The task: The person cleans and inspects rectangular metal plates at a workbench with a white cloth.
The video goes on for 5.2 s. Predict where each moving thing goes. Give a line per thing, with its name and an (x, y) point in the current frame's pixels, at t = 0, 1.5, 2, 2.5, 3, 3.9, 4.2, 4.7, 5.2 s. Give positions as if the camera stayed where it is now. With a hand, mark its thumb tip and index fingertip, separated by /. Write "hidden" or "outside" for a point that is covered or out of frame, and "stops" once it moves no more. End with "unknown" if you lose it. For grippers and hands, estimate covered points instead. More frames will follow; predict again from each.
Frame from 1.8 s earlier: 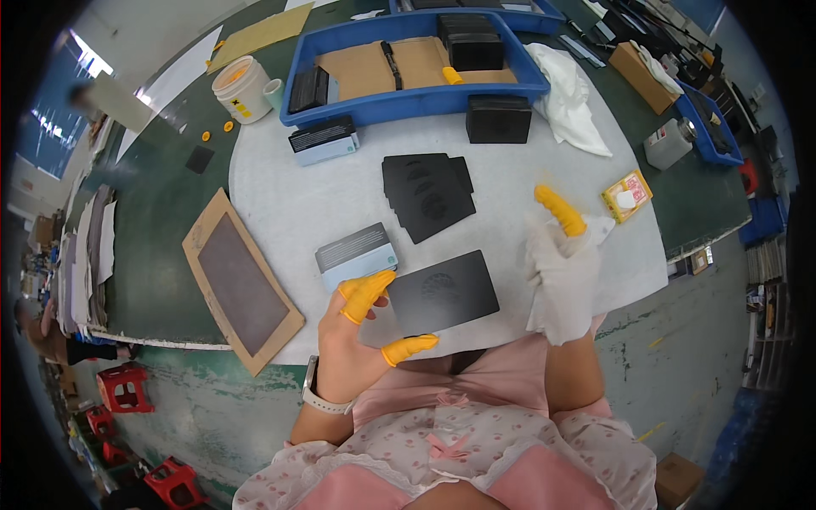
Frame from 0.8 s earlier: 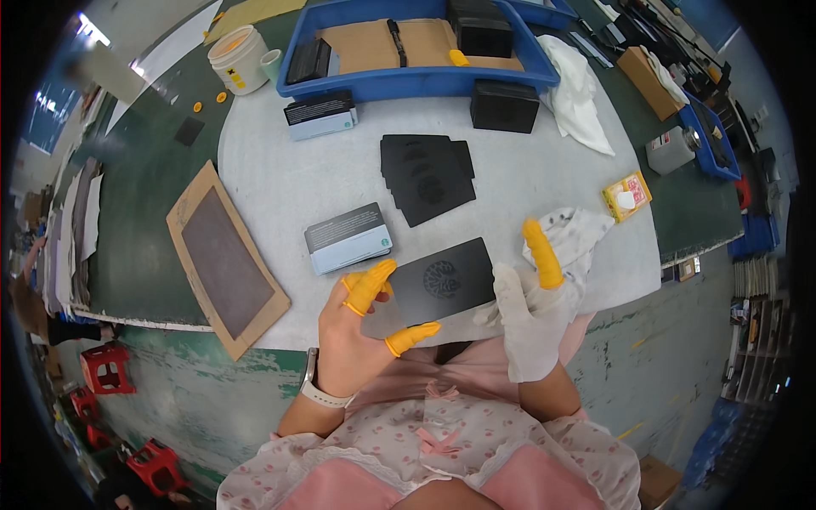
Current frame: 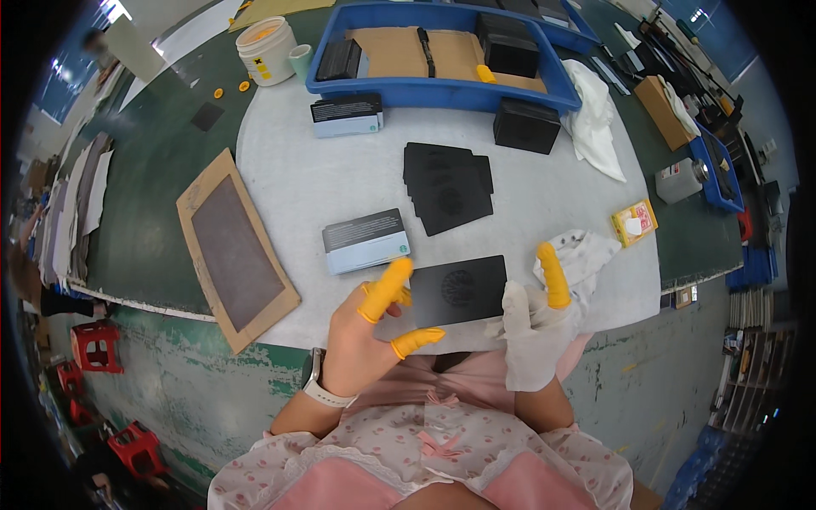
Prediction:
black metal card with light blue striped back: (456, 291) (451, 298) (415, 308) (415, 308) (416, 304) (426, 302) (429, 301) (436, 306) (441, 312)
left hand: (438, 339)/(412, 264) (438, 341)/(410, 272) (408, 353)/(372, 292) (401, 350)/(360, 292) (402, 348)/(363, 284) (403, 346)/(377, 287) (409, 345)/(383, 287) (416, 350)/(389, 292) (422, 356)/(399, 295)
right hand: (509, 289)/(537, 248) (500, 295)/(513, 266) (525, 293)/(528, 268) (438, 311)/(431, 279) (416, 336)/(394, 313) (507, 281)/(505, 253) (491, 292)/(499, 262) (484, 288)/(502, 254) (486, 262)/(486, 228)

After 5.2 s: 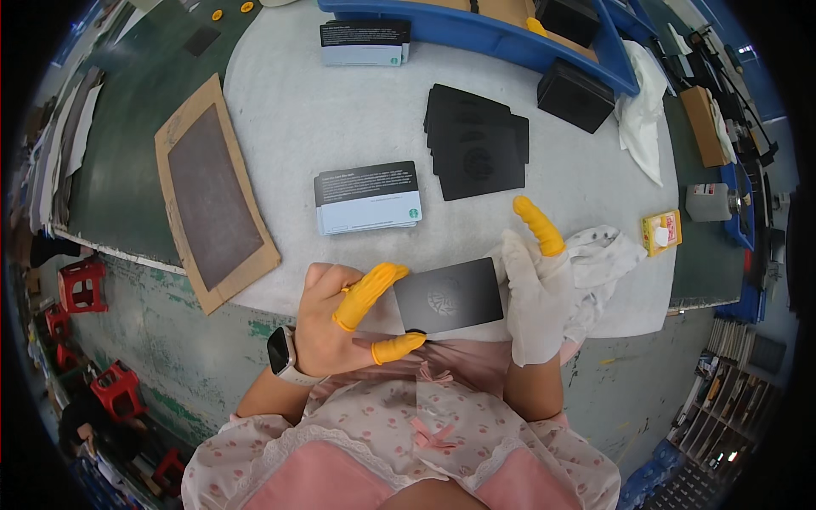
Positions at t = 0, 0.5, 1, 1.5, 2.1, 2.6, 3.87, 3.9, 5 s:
left hand: (416, 339)/(400, 269) (400, 332)/(380, 269) (403, 337)/(384, 275) (441, 313)/(420, 238) (442, 324)/(442, 260) (443, 317)/(440, 252) (440, 311)/(440, 245) (440, 311)/(439, 245) (432, 307)/(439, 249)
right hand: (508, 243)/(512, 202) (514, 271)/(510, 225) (491, 283)/(482, 231) (484, 290)/(486, 231) (470, 274)/(472, 225) (481, 277)/(478, 228) (478, 266)/(476, 222) (478, 268)/(476, 222) (473, 275)/(474, 232)

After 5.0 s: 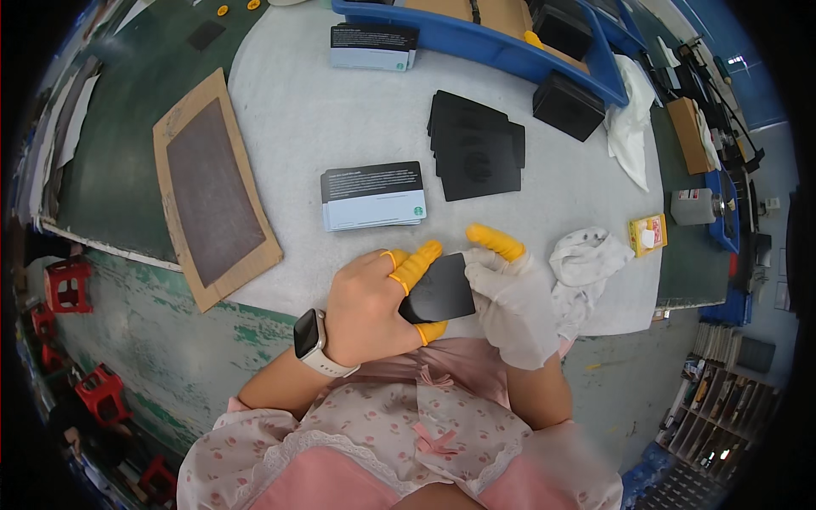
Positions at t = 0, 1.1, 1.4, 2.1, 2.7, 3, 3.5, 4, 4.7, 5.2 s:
black metal card with light blue striped back: (436, 291) (442, 285) (442, 279) (442, 298) (439, 314) (376, 271) (298, 190) (240, 180) (263, 208) (241, 133)
left hand: (432, 305)/(441, 247) (432, 304)/(442, 243) (436, 302)/(438, 237) (437, 319)/(445, 247) (433, 336)/(436, 268) (406, 290)/(347, 230) (344, 296)/(258, 234) (351, 286)/(348, 280) (357, 280)/(348, 267) (352, 278)/(335, 277)
right hand: (472, 274)/(472, 232) (486, 306)/(492, 261) (521, 286)/(525, 261) (486, 250)/(494, 212) (461, 261)/(463, 216) (388, 313)/(428, 230) (281, 176)/(302, 132) (241, 173)/(249, 162) (243, 177)/(262, 156) (247, 121)/(250, 116)

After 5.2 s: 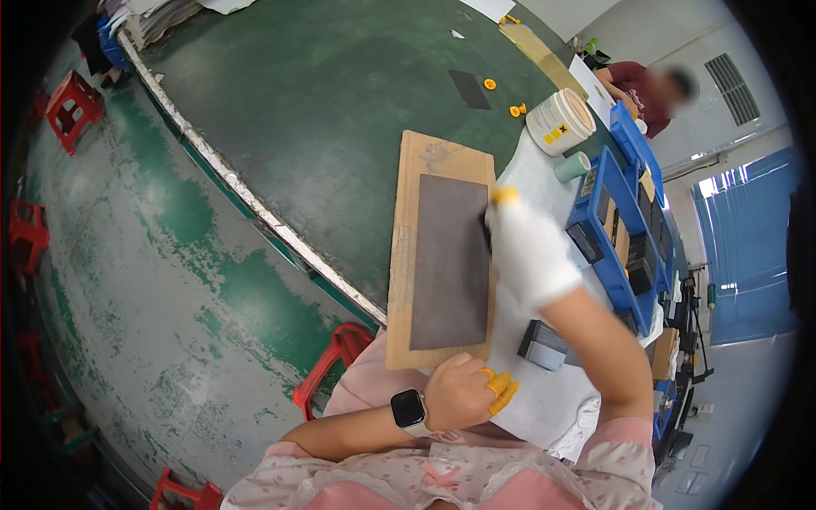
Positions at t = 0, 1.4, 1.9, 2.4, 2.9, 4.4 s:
black metal card with light blue striped back: (487, 229) (524, 431) (538, 406) (533, 405) (533, 408) (495, 210)
left hand: (509, 386)/(504, 382) (508, 450)/(529, 408) (486, 432)/(498, 376) (493, 439)/(503, 380) (500, 440)/(510, 386) (426, 349)/(421, 392)
right hand: (507, 231)/(505, 226) (591, 369)/(584, 343) (579, 367)/(574, 344) (575, 367)/(573, 344) (570, 371)/(569, 346) (504, 177)/(514, 172)

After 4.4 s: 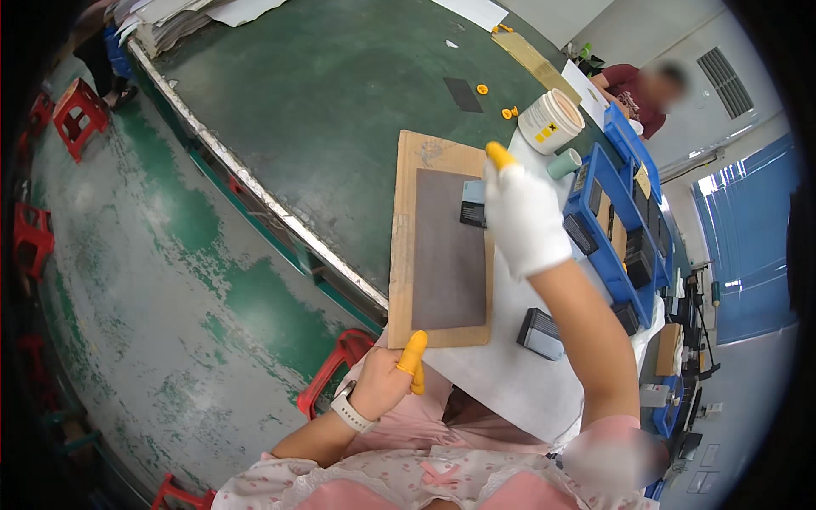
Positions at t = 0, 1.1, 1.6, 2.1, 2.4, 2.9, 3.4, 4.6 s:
black metal card with light blue striped back: (481, 204) (496, 403) (546, 401) (533, 428) (532, 428) (553, 450) (554, 440) (570, 418)
left hand: (422, 339)/(419, 384) (417, 357)/(419, 392) (516, 450)/(544, 394) (512, 456)/(546, 413) (506, 454)/(543, 412) (536, 466)/(571, 435) (540, 461)/(568, 421) (545, 442)/(570, 394)
right hand: (486, 172)/(497, 169) (514, 391)/(508, 367) (529, 428)/(521, 417) (578, 425)/(566, 420) (572, 430)/(563, 423) (597, 438)/(597, 430) (599, 443)/(599, 431) (597, 408)/(603, 396)

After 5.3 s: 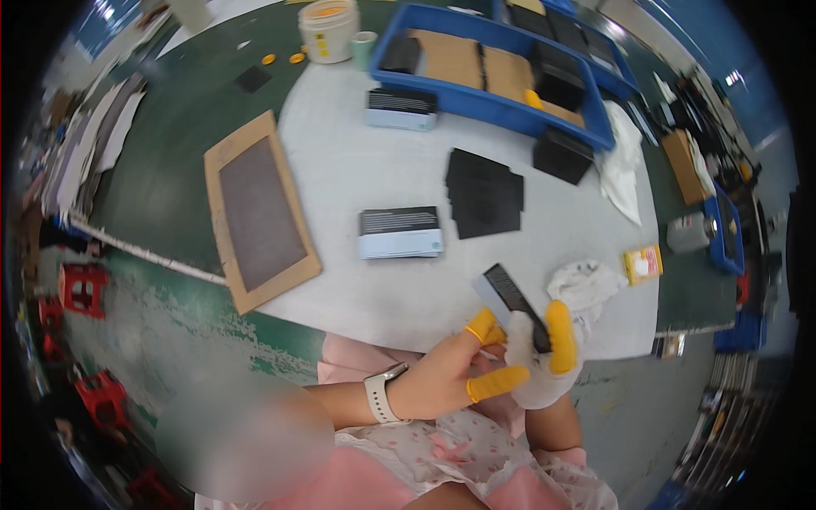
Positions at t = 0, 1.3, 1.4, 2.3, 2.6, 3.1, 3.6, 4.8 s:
black metal card with light blue striped back: (513, 306) (292, 170) (317, 216) (321, 275) (282, 130) (319, 271) (300, 209) (404, 300)
left hand: (516, 371)/(515, 320) (388, 328)/(365, 336) (387, 330)/(364, 338) (382, 333)/(361, 341) (386, 326)/(361, 340) (384, 334)/(368, 341) (381, 331)/(360, 343) (413, 344)/(368, 261)
right hand: (515, 328)/(524, 311) (291, 168)/(301, 153) (325, 227)/(326, 209) (327, 273)/(329, 260) (277, 121)/(295, 122) (322, 261)/(325, 249) (310, 223)/(302, 201) (365, 328)/(394, 258)

